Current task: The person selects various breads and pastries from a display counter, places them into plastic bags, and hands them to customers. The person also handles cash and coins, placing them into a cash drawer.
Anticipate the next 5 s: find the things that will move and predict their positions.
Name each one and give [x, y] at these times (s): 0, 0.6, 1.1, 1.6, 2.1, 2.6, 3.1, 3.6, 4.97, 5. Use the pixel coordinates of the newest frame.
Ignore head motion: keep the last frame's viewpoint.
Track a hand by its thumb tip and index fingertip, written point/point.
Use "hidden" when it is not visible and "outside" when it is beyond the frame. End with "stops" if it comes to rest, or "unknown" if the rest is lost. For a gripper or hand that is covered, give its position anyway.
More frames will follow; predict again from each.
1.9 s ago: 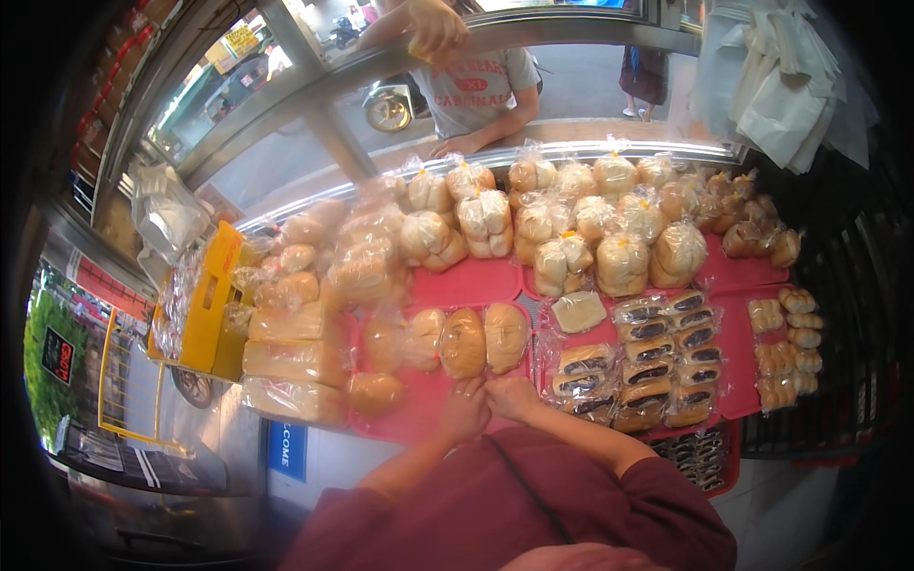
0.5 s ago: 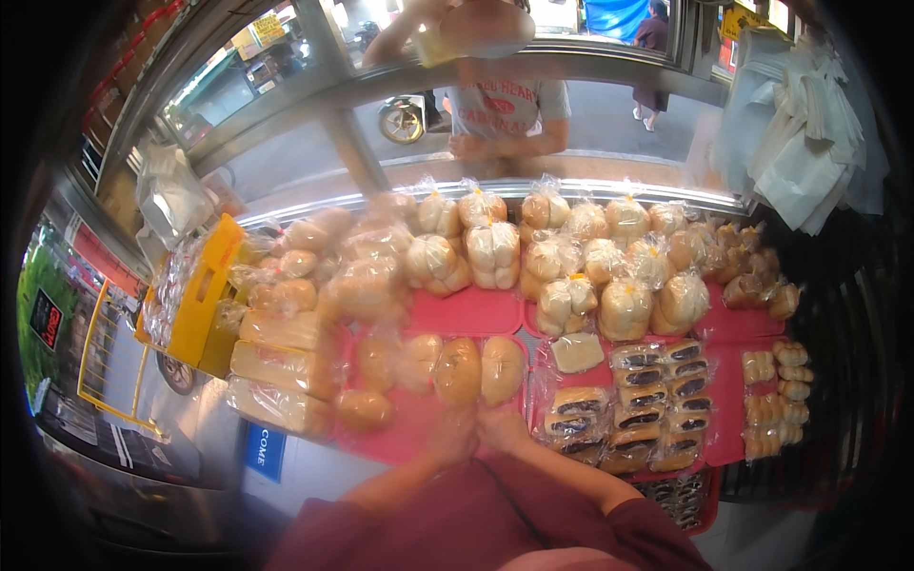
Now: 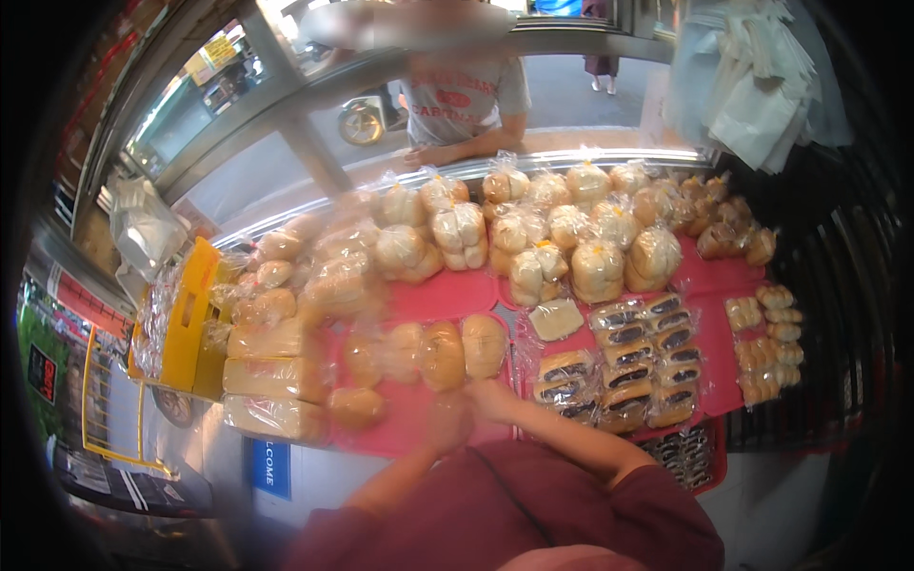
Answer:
white plastic bag: hidden hidden [749, 118] [753, 109] [742, 104] [743, 98] [737, 93] [734, 90] [543, 334] [544, 333]
left hand: [468, 416]/[469, 397] [464, 416]/[468, 395] [462, 414]/[466, 395] [463, 417]/[469, 396] [465, 414]/[468, 395] [464, 415]/[468, 396] [464, 416]/[468, 397] [463, 416]/[467, 398] [529, 354]/[529, 344] [541, 358]/[539, 350]
right hand: [467, 402]/[464, 393] [757, 142]/[765, 152] [747, 133]/[749, 128] [753, 123]/[758, 122] [740, 118]/[747, 115] [746, 115]/[752, 111] [748, 108]/[749, 101] [737, 104]/[739, 102] [545, 351]/[540, 325] [548, 359]/[540, 332]

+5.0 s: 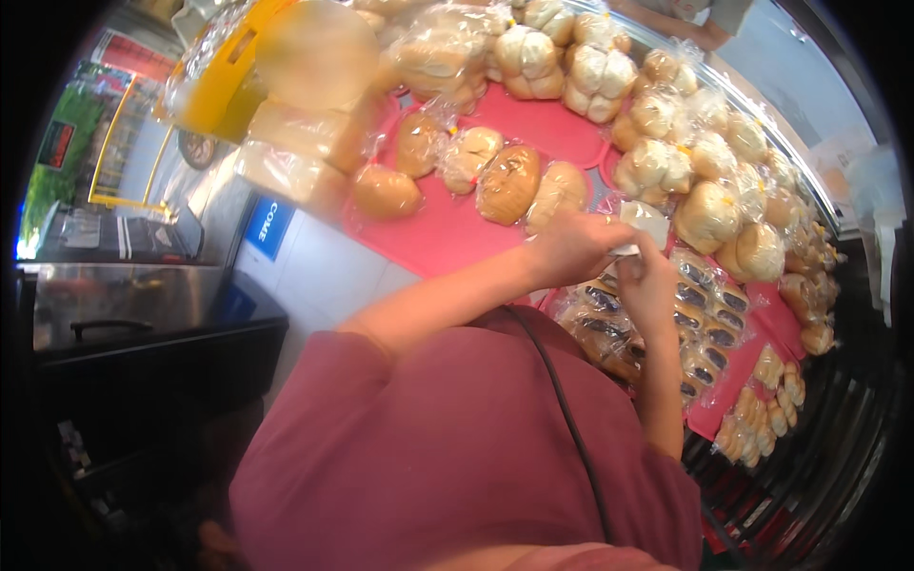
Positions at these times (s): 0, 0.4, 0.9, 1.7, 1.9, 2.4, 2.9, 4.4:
white plastic bag: [637, 231] [598, 231] [523, 251] [539, 226] [544, 229] [528, 241] [556, 233] [547, 215]
wrapped round golden bun: [386, 193] [386, 193] [386, 193] [386, 193] [386, 193] [386, 193] [386, 193] [421, 149]
left hand: [618, 252]/[623, 244] [560, 192]/[555, 190] [558, 159]/[551, 141] [532, 246]/[528, 249] [539, 257]/[534, 262] [534, 236]/[530, 243] [538, 223]/[547, 220] [379, 144]/[387, 125]
right hand: [621, 258]/[633, 227] [683, 252]/[681, 220] [563, 260]/[565, 242] [547, 246]/[546, 240] [558, 246]/[550, 249] [551, 265]/[547, 258] [566, 260]/[569, 239] [558, 230]/[597, 201]

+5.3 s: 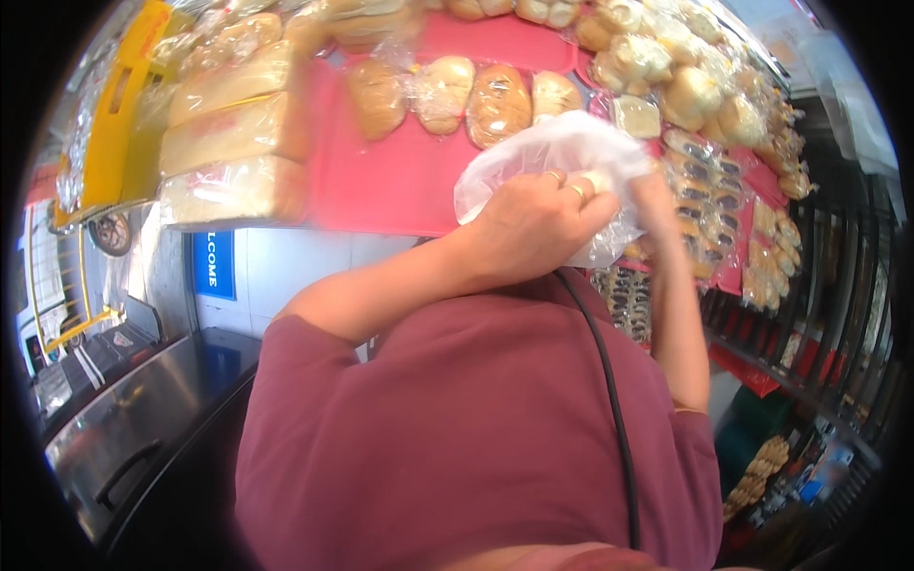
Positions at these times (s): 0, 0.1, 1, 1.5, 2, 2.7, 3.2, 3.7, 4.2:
white plastic bag: [560, 160] [575, 187] [600, 186] [720, 207] [794, 211] [723, 102] [749, 108] [691, 120] [771, 66]
wrapped round golden bun: [588, 188] [587, 189] [576, 200] [626, 196] hidden hidden hidden hidden hidden
wrapped oblong brown bun: [377, 97] [377, 97] [365, 90] [685, 216] hidden hidden hidden hidden hidden
wrapped pale oval bun: [556, 96] [556, 96] [556, 96] [556, 96] [553, 94] [662, 120] hidden hidden hidden
left hand: [579, 220]/[596, 201] [538, 187]/[547, 167] [329, 126]/[335, 100] [595, 113]/[615, 102] [553, 114]/[552, 80] [630, 143]/[666, 105] [680, 74]/[680, 67] [481, 67]/[475, 61] [450, 159]/[451, 145]
right hand: [651, 170]/[638, 154] [637, 170]/[625, 158] [677, 167]/[661, 111] [824, 227]/[815, 171] [839, 186]/[825, 146] [796, 100]/[780, 76] [774, 115]/[762, 57] [748, 93]/[744, 89] unknown

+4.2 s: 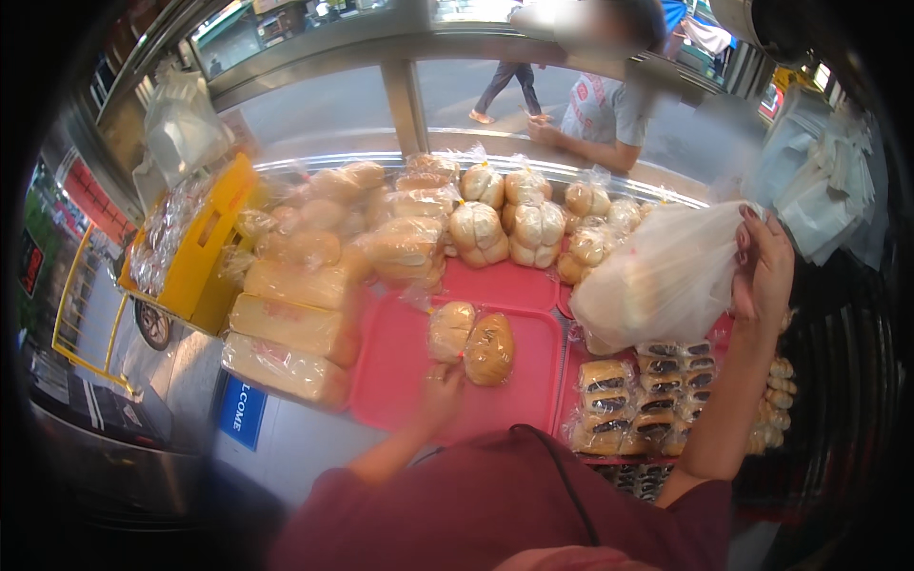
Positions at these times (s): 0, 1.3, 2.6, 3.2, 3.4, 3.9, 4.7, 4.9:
white plastic bag: [657, 278] [639, 184] [659, 46] hidden hidden hidden hidden hidden
yellow banknote: hidden hidden [536, 34] [566, 144] [573, 267] [584, 393] outside outside
left hand: [460, 383]/[461, 372] [459, 383]/[464, 374] [458, 387]/[463, 376] [456, 383]/[463, 377] [511, 321]/[513, 290] [577, 414]/[589, 360] [592, 555]/[593, 553] outside
right hand: [749, 210]/[743, 205] [663, 93]/[665, 100] [560, 32]/[565, 21] [579, 159]/[582, 164] [584, 278]/[583, 271] [585, 387]/[579, 383] outside outside

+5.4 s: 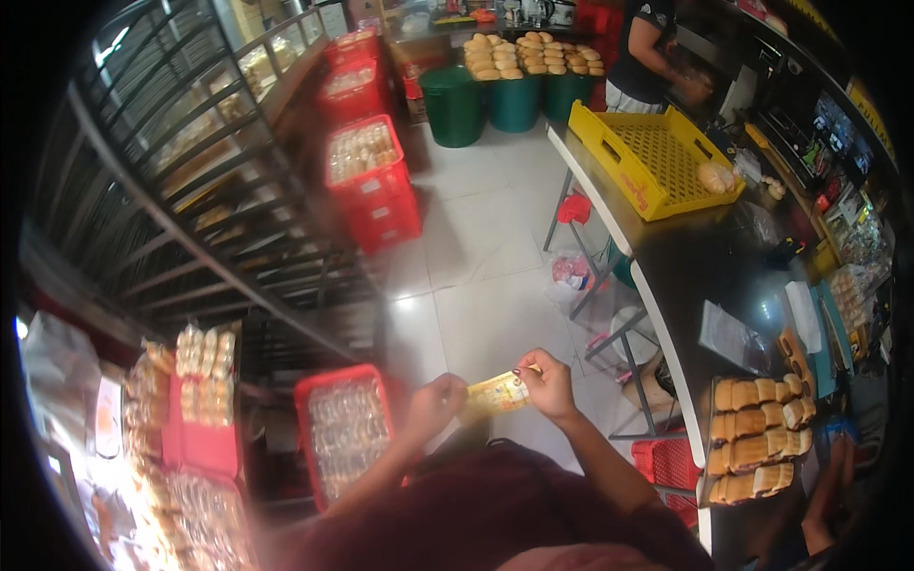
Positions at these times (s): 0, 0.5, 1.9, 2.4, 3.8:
yellow banknote: [496, 393] [516, 186] [449, 50] [435, 39] [453, 24]
left hand: [460, 390]/[460, 390] [500, 165]/[500, 155] [445, 44]/[445, 46] [432, 39]/[432, 40] [450, 21]/[450, 21]
right hand: [518, 371]/[521, 368] [523, 184]/[521, 186] [454, 53]/[453, 54] [455, 42]/[455, 43] [460, 39]/[461, 37]

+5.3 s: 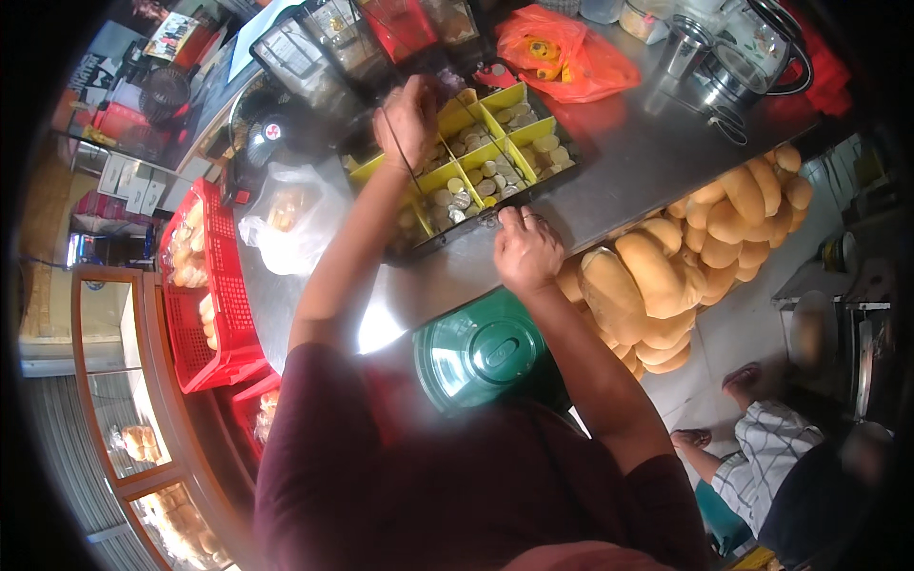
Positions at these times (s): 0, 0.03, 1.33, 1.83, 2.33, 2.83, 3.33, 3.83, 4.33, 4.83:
bunch of purple banknotes: [447, 83] [449, 81] [394, 152] [475, 429] [522, 345] [524, 360] [535, 363] [543, 351] [546, 346] [544, 339]
left hand: [443, 99]/[441, 94] [440, 94]/[440, 89] [371, 135]/[370, 136] [501, 408]/[518, 395] [502, 381]/[468, 314] [453, 373]/[445, 363] [497, 347]/[495, 336] [483, 331]/[484, 322] [489, 330]/[492, 321] [475, 322]/[475, 321]
right hand: [505, 228]/[507, 210] [505, 227]/[507, 209] [502, 219]/[507, 205] [485, 440]/[451, 413] [508, 348]/[500, 316] [543, 344]/[536, 318] [518, 356]/[538, 329] [530, 351]/[552, 323] [534, 346]/[560, 311] [557, 331]/[572, 305]

